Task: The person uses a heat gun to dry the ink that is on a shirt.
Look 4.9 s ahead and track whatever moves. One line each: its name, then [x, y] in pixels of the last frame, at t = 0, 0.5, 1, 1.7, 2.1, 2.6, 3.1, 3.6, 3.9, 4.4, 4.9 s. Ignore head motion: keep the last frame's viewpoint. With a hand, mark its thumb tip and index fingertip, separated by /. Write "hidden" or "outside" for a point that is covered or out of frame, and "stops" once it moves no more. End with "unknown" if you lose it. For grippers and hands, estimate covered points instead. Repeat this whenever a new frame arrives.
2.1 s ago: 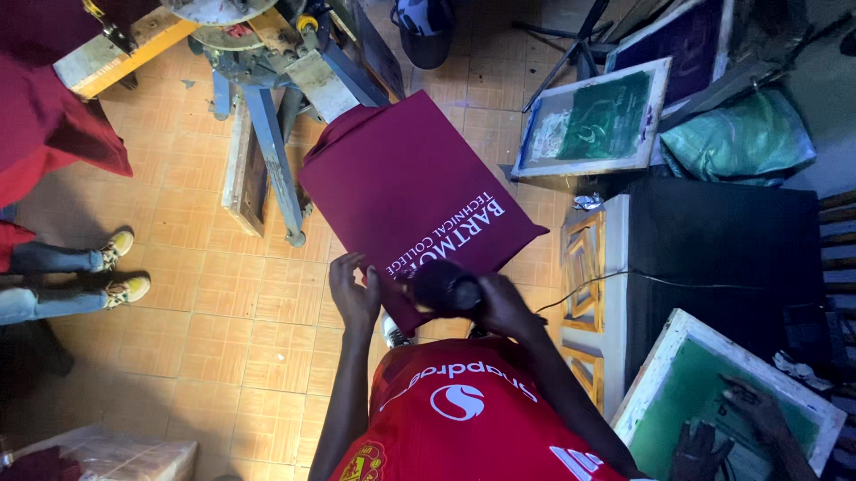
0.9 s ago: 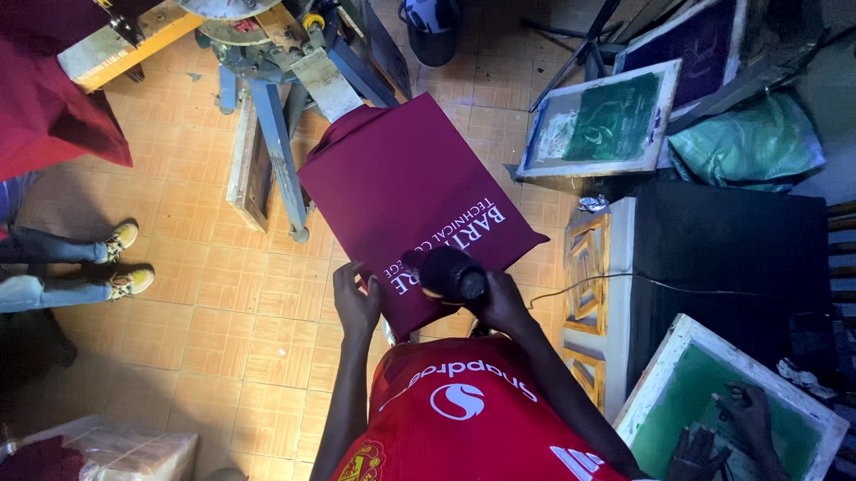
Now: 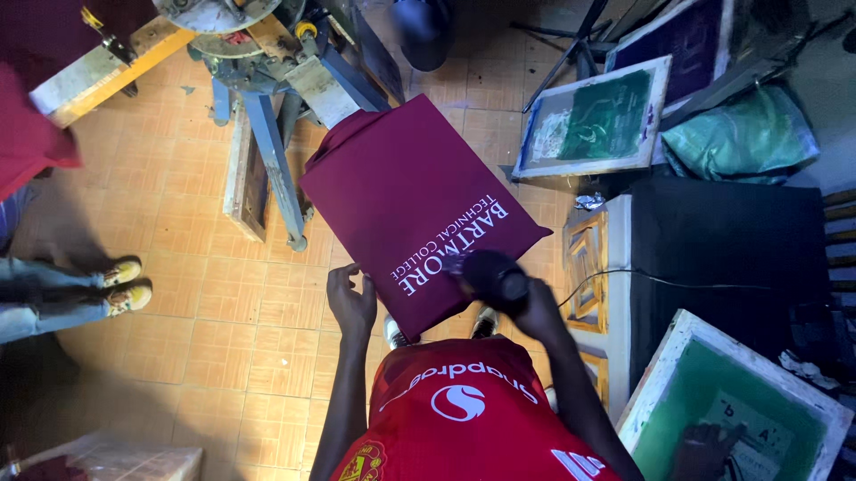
black hair dryer (heat gun): [494, 278] [453, 275] [512, 245] [477, 263] [513, 254] [535, 241] [571, 212] [492, 239] [502, 214] [571, 160] [461, 235]
maroon printed T-shirt: [420, 204] [417, 209] [409, 213] [400, 216] [320, 260] [43, 142] stops
maroon printed T-shirt: hidden hidden hidden hidden hidden [449, 137] [449, 137] [449, 137] [449, 137] [449, 137] [435, 162]
left hand: [367, 278]/[360, 266] [368, 279]/[363, 267] [370, 279]/[364, 268] [379, 281]/[375, 272] [376, 279]/[371, 269] [391, 271]/[387, 260] [399, 259]/[395, 249] [402, 250]/[396, 237] [391, 253]/[385, 239] stops
right hand: [492, 294]/[503, 291] [462, 299]/[469, 290] [506, 272]/[522, 267] [489, 288]/[497, 283] [489, 280]/[497, 282] [512, 263]/[496, 253] [536, 237]/[533, 230] [492, 256]/[493, 243] [490, 239]/[506, 216] [540, 190]/[553, 190] [454, 264]/[465, 237]

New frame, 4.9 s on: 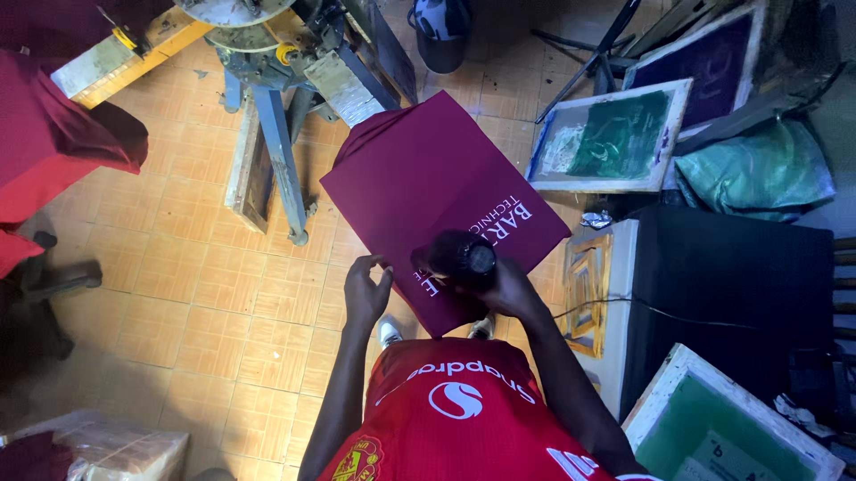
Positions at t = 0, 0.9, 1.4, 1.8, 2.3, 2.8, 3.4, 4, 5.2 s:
black hair dryer (heat gun): [463, 258] [491, 249] [527, 221] [542, 232] [458, 292] [508, 268] [472, 249] [529, 246] [498, 277]
left hand: [391, 270]/[383, 257] [394, 282]/[390, 263] [385, 283]/[391, 268] [386, 283]/[389, 267] [379, 277]/[390, 269] [383, 277]/[386, 262] [372, 280]/[372, 268] [375, 279]/[375, 268] [381, 282]/[378, 272]
right hand: [453, 289]/[466, 259] [490, 279]/[501, 262] [531, 253]/[543, 248] [535, 262]/[548, 256] [463, 317]/[478, 307] [501, 294]/[523, 292] [475, 281]/[490, 268] [521, 254]/[535, 264] [502, 302]/[512, 296]

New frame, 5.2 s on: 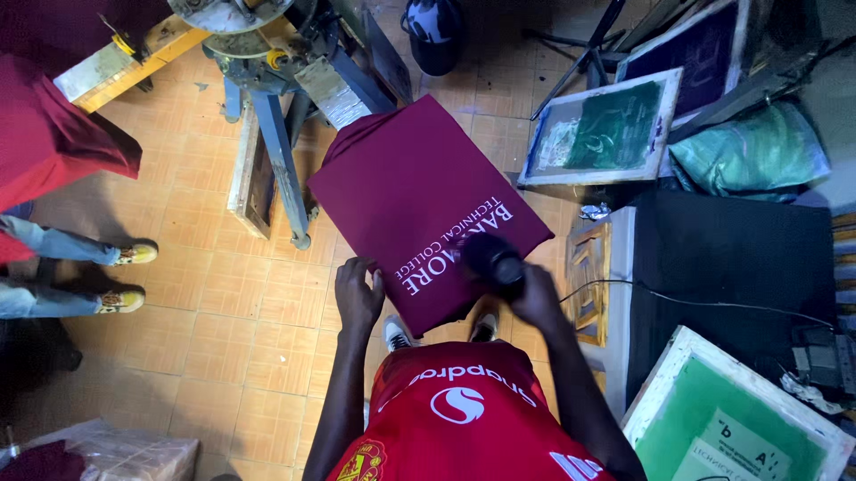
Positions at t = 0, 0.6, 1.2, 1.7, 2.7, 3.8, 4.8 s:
black hair dryer (heat gun): [492, 262] [509, 230] [435, 295] [481, 249] [459, 266] [534, 243] [507, 241]
maroon printed T-shirt: [423, 207] [410, 212] [411, 212] [398, 222] [385, 228] [41, 158] [41, 158]
left hand: [379, 272]/[375, 262] [372, 278]/[366, 268] [362, 273]/[359, 261] [362, 282]/[358, 270] [359, 280]/[358, 267] [381, 267]/[378, 270] [396, 265]/[394, 260]
right hand: [497, 286]/[507, 280] [508, 259]/[519, 257] [448, 318]/[453, 305] [488, 275]/[501, 271] [472, 290]/[478, 284] [500, 266]/[498, 264] [506, 263]/[518, 246]

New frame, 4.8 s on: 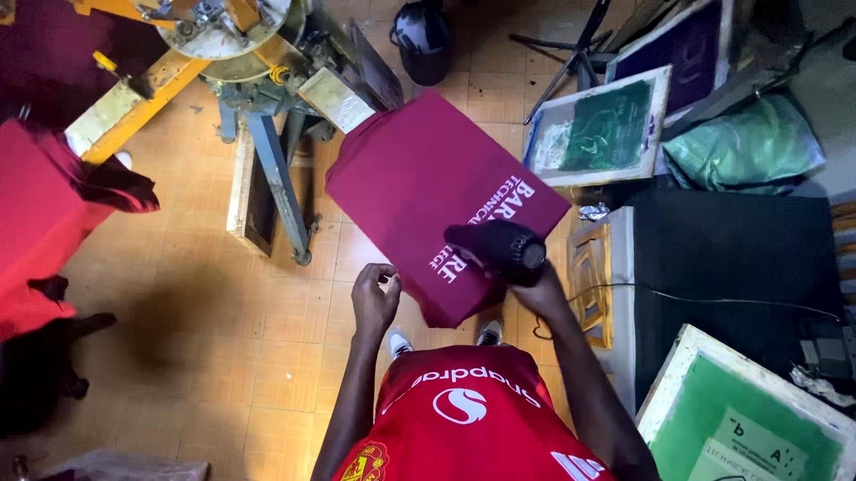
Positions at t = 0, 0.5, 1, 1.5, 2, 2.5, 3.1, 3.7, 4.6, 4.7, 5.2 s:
black hair dryer (heat gun): [506, 249] [545, 215] [469, 260] [471, 266] [550, 217] [483, 269] [528, 209] [453, 271] [469, 280] [455, 288] [474, 224]
maroon printed T-shirt: [441, 198] [419, 215] [422, 214] [423, 209] [421, 214] stops
left hand: [396, 279]/[394, 274] [381, 283]/[379, 279] [421, 298]/[415, 268] [454, 291]/[457, 239] [458, 260]/[450, 232] [409, 263]/[402, 246] [405, 272]/[397, 253] [397, 272]/[389, 253] [390, 267]/[382, 253] [389, 266]/[382, 252] [382, 269]/[375, 255]
right hand: [506, 271]/[517, 253] [532, 237]/[554, 230] [474, 282]/[479, 268] [475, 296]/[490, 280] [543, 250]/[555, 248] [484, 294]/[494, 282] [525, 232]/[539, 237] [465, 295]/[477, 292] [481, 306]/[491, 301] [468, 313]/[476, 304] [490, 257]/[495, 246]

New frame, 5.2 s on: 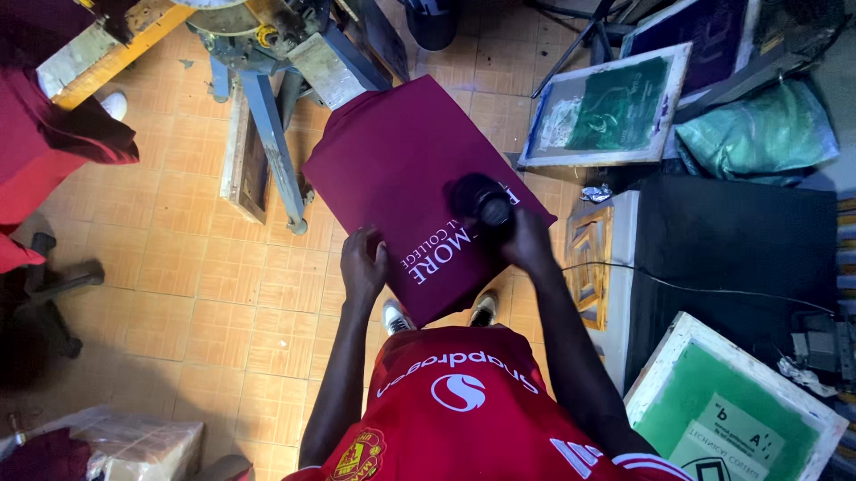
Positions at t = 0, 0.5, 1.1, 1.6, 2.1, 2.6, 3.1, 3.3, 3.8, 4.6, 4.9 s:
black hair dryer (heat gun): [481, 203] [518, 210] [520, 200] [466, 252] [549, 205] [492, 238] [533, 221] [526, 235] [482, 253] [576, 225] [530, 227]
maroon printed T-shirt: [423, 190] [427, 188] [425, 188] [430, 188] [433, 189] [430, 186] [417, 189] [402, 200] [274, 264] [29, 141] [29, 141]
rotary screen-printing carousel: [219, 7] [219, 7] [219, 7] [219, 7] [219, 7] [219, 7] [219, 7] [226, 22] [250, 18] stops
left hand: [384, 245]/[377, 230] [389, 241]/[384, 227] [388, 241]/[382, 227] [388, 240]/[382, 225] [396, 248]/[390, 234] [393, 254]/[390, 244] [371, 260]/[370, 249] [380, 253]/[375, 243] [376, 259]/[372, 247] [441, 237]/[442, 226] [458, 242]/[448, 220]
right hand: [496, 238]/[502, 227] [525, 237]/[534, 232] [528, 224]/[536, 224] [488, 276]/[489, 262] [543, 233]/[560, 227] [500, 264]/[509, 253] [521, 240]/[538, 241] [515, 257]/[532, 256] [485, 265]/[488, 257] [542, 248]/[541, 248] [525, 255]/[533, 248]

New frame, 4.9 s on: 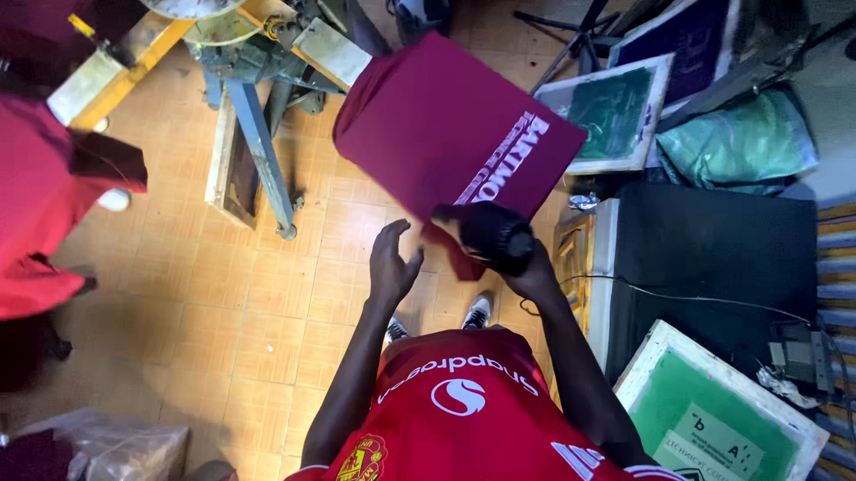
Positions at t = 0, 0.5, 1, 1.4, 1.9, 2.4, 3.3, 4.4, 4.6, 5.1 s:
black hair dryer (heat gun): [492, 234] [498, 189] [444, 233] [431, 250] [506, 207] [408, 288] [471, 203] [506, 211] [466, 246] [420, 257]
maroon printed T-shirt: [455, 140] [397, 190] [392, 194] [392, 196] [391, 195] [389, 193] [386, 198] stops
left hand: [419, 247]/[408, 226] [394, 276]/[359, 241] [344, 267]/[333, 245] [345, 263]/[338, 245] [349, 259]/[346, 243] [344, 255]/[340, 241] [339, 259]/[334, 246] [340, 261]/[336, 249] [340, 258]/[336, 247] [339, 266]/[336, 251]
right hand: [486, 261]/[496, 254] [507, 214]/[516, 212] [464, 264]/[467, 254] [450, 281]/[456, 266] [500, 229]/[519, 231] [427, 306]/[431, 287] [473, 232]/[488, 223] [496, 237]/[516, 238] [458, 271]/[475, 264] [442, 290]/[443, 270]

